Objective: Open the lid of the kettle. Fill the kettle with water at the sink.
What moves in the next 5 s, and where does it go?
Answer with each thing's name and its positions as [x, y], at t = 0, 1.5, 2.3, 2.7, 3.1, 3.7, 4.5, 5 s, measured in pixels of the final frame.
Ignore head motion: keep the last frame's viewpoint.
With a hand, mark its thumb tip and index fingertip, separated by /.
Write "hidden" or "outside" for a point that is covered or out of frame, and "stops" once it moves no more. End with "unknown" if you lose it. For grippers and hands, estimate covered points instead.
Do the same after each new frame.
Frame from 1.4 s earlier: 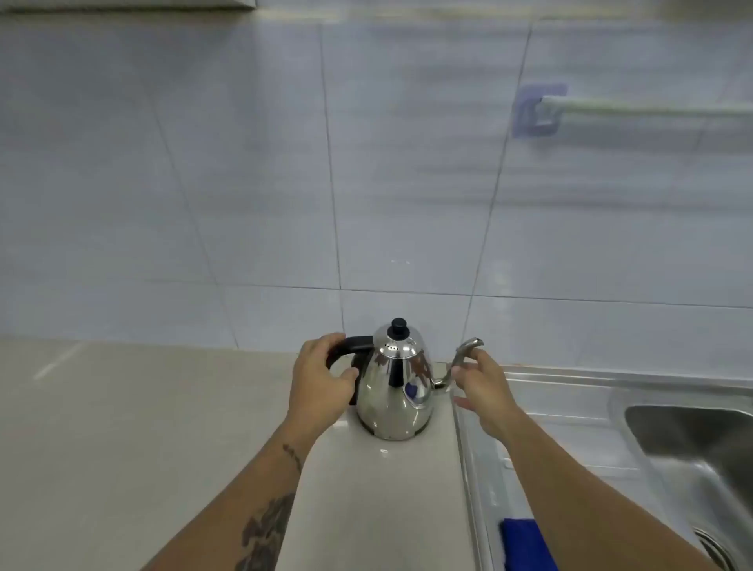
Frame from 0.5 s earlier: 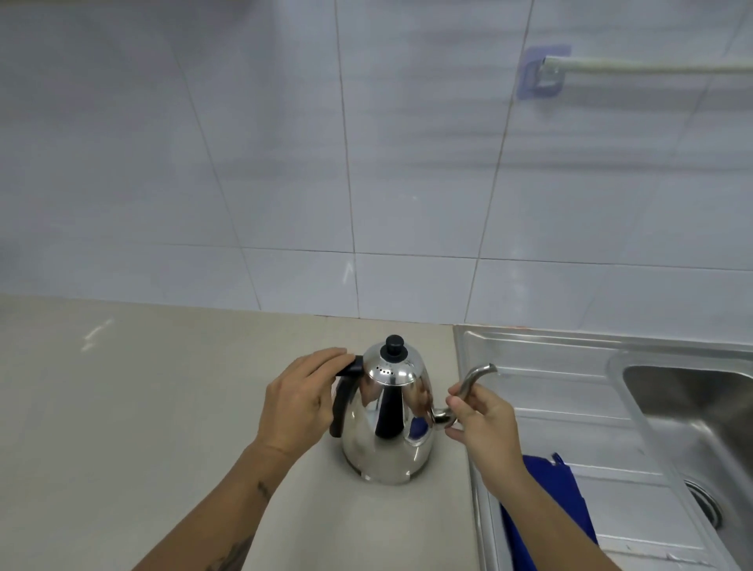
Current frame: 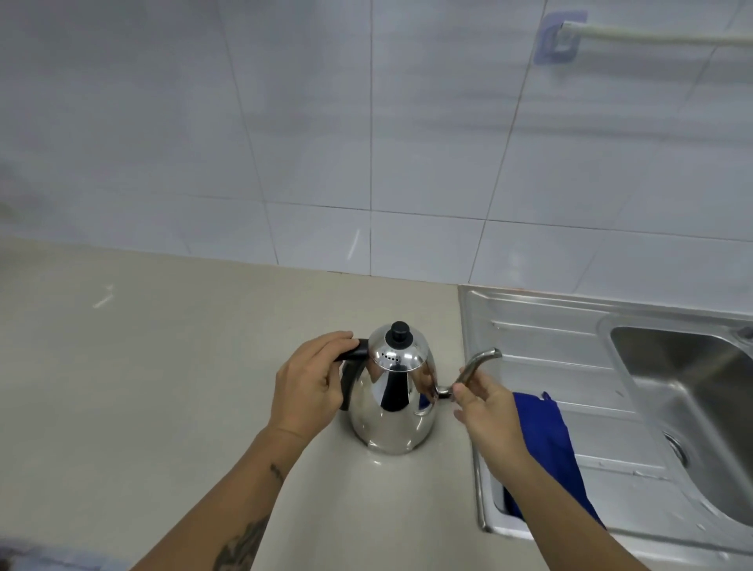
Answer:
stainless steel gooseneck kettle: [393, 398] [396, 383] [393, 385] [392, 380] [409, 380] [666, 450] outside outside
steel kettle lid with black knob: [399, 344] [423, 354] [411, 475] [411, 475] [411, 475] hidden hidden hidden
left hand: [331, 363]/[352, 342] [395, 400]/[365, 331] [350, 373]/[363, 332] [350, 358]/[371, 336] [352, 349]/[381, 331] [600, 360]/[661, 351] outside outside
right hand: [453, 389]/[450, 374] [441, 356]/[432, 345] [434, 447]/[442, 421] [467, 365]/[464, 349] [494, 362]/[485, 352] outside outside outside

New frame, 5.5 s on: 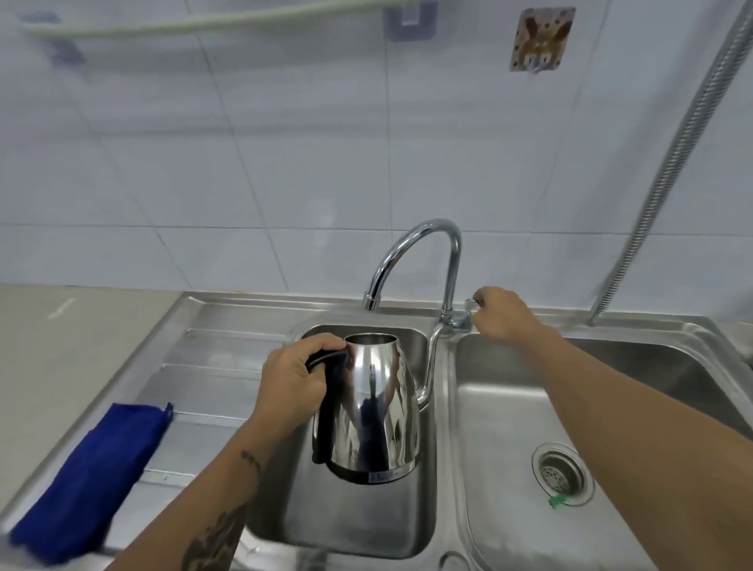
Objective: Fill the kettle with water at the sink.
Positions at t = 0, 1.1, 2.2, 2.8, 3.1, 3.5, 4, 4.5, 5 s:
stainless steel gooseneck kettle: [371, 410] [330, 404] [335, 424] [327, 432] [334, 423] [345, 404] [342, 408] [350, 402] [353, 397]
chrome faucet lever: [472, 308] [455, 329] [442, 341] [442, 341] [442, 341] [442, 341] [442, 341] [456, 340] [460, 342]
left hand: [317, 364]/[346, 346] [295, 357]/[314, 338] [298, 372]/[320, 354] [283, 378]/[303, 362] [288, 370]/[310, 354] [298, 359]/[322, 344] [293, 360]/[318, 343] [310, 360]/[334, 344] [316, 355]/[338, 339]
right hand: [484, 316]/[477, 314] [461, 367]/[465, 332] [422, 391]/[409, 380] [416, 391]/[400, 386] [421, 382]/[405, 379] [429, 366]/[414, 363] [432, 369]/[415, 365] [474, 375]/[458, 358] [474, 371]/[466, 357]

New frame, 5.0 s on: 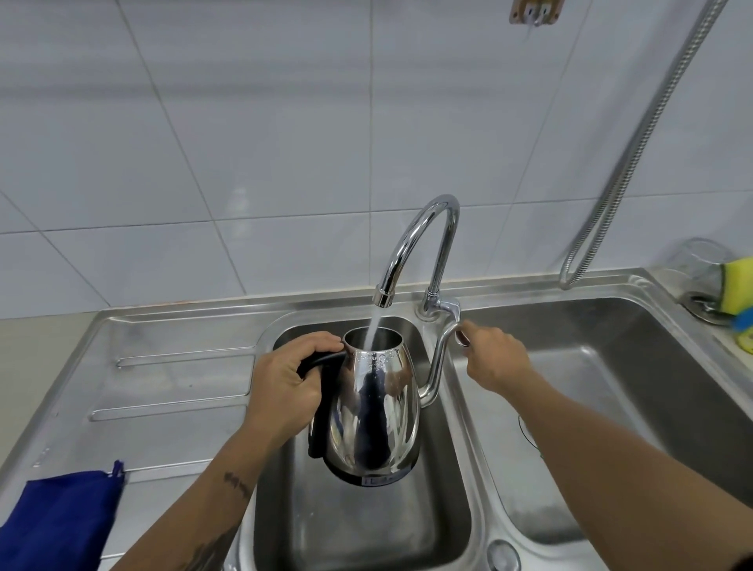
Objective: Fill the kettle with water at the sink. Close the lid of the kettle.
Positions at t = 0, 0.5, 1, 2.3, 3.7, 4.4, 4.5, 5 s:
stainless steel gooseneck kettle: [372, 409] [376, 407] [367, 409] outside outside outside outside outside
chrome faucet lever: [458, 324] [459, 324] [461, 288] stops
left hand: [315, 368]/[343, 346] [319, 366]/[346, 344] [308, 370]/[338, 347] outside outside outside outside outside
right hand: [476, 351]/[464, 338] [470, 345]/[462, 333] [470, 274]/[474, 285] [398, 496]/[377, 492] outside outside outside outside

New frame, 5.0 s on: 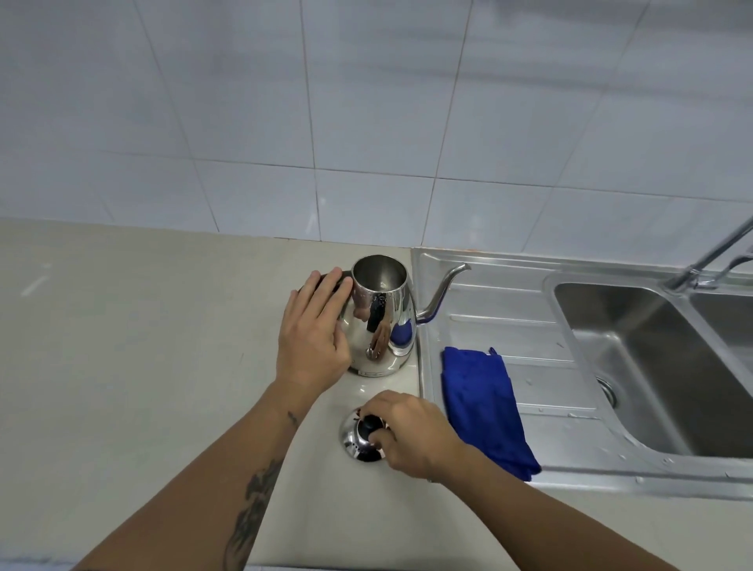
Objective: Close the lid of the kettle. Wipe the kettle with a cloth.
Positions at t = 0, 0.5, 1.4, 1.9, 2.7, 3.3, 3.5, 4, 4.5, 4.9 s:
steel kettle lid with black knob: [366, 432] [395, 268] [378, 276] [378, 274] [385, 269] stops
blue cloth: [486, 410] [486, 410] [486, 410] [486, 410] [486, 410] [467, 406] [457, 364] [410, 320] [402, 301] [400, 338]
left hand: [332, 322]/[345, 281] [329, 323]/[347, 280] [325, 318]/[346, 278] [333, 316]/[347, 280] [349, 330]/[352, 278] [364, 331]/[370, 282] [365, 309]/[387, 262] [360, 298]/[392, 257] [353, 297]/[382, 264] [373, 298]/[381, 256]
right hand: [376, 431]/[361, 411] [413, 276]/[403, 255] [372, 303]/[362, 260] [375, 285]/[361, 259] [470, 345]/[452, 316] [465, 402]/[460, 365] [458, 346]/[457, 314] [422, 307]/[416, 273] [382, 321]/[423, 268] [389, 343]/[420, 292]

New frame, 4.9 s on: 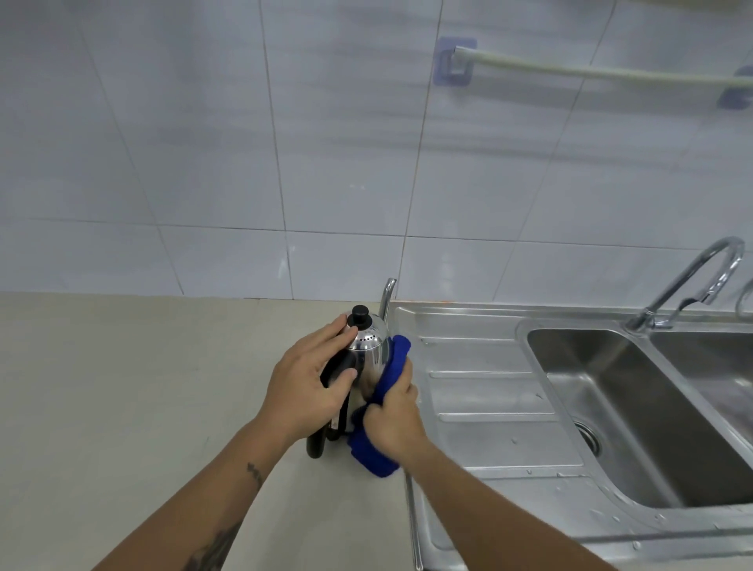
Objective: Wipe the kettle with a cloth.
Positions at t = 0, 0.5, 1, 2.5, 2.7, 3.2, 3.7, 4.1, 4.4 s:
stainless steel gooseneck kettle: [359, 381] [356, 381] [356, 381] [358, 378] [356, 377] [356, 376] [356, 370] stops
blue cloth: [380, 406] [382, 380] [382, 350] [400, 371] [402, 380] [399, 393] [391, 423] [386, 427] [404, 411]
left hand: [350, 370]/[356, 326] [342, 363]/[353, 325] [335, 368]/[358, 321] [327, 379]/[358, 325] [316, 368]/[352, 325] [371, 367]/[371, 322] [366, 364]/[369, 322] [360, 361]/[368, 322] [351, 363]/[366, 322]
right hand: [369, 415]/[398, 355] [373, 440]/[380, 362] [386, 370]/[388, 306] [399, 360]/[390, 310] [400, 373]/[388, 324] [402, 399]/[398, 350] [393, 407]/[395, 370] [392, 400]/[385, 387] [413, 393]/[403, 360]

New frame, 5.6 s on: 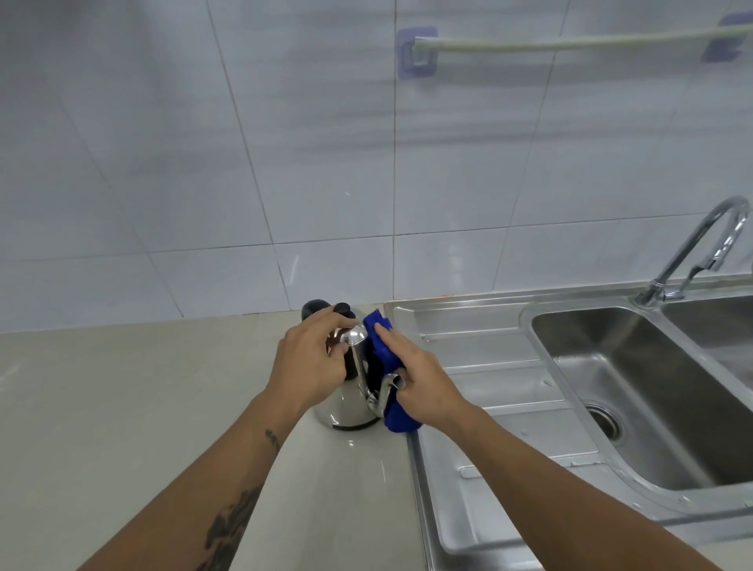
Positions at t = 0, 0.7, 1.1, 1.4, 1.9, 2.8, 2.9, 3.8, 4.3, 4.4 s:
blue cloth: [391, 371] [401, 377] [401, 395] [385, 381] [390, 392] [392, 378] [389, 373] [387, 381] [382, 419] [384, 410]
right hand: [404, 380]/[379, 326] [412, 369]/[388, 325] [405, 386]/[387, 338] [395, 386]/[381, 328] [395, 393]/[382, 341] [391, 364]/[381, 316] [389, 364]/[380, 314] [394, 376]/[377, 320] [390, 406]/[381, 358] [393, 399]/[377, 351]

